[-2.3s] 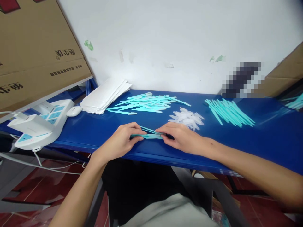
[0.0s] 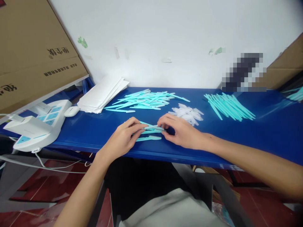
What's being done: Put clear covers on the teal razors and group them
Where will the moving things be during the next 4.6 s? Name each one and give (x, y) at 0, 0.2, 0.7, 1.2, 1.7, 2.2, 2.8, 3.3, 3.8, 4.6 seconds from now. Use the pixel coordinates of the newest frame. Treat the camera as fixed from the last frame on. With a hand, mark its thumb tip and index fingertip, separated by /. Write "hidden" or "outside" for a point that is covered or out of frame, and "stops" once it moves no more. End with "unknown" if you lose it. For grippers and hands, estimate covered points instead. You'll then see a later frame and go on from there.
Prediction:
single teal razor: hidden hidden hidden hidden hidden hidden (152, 119) (162, 113) (151, 128) hidden
left hand: (143, 131)/(150, 127) (144, 136)/(149, 133) (145, 138)/(146, 139) (144, 138)/(145, 140) (143, 139)/(145, 140) (145, 134)/(147, 136) (145, 132)/(147, 134) (145, 133)/(146, 135) (145, 132)/(148, 135) (149, 137)/(148, 137)
right hand: (164, 131)/(158, 130) (164, 132)/(158, 128) (163, 133)/(156, 127) (162, 134)/(156, 131) (161, 134)/(158, 131) (161, 132)/(157, 132) (169, 119)/(165, 116) (177, 112)/(177, 113) (165, 128)/(159, 131) (161, 135)/(155, 131)

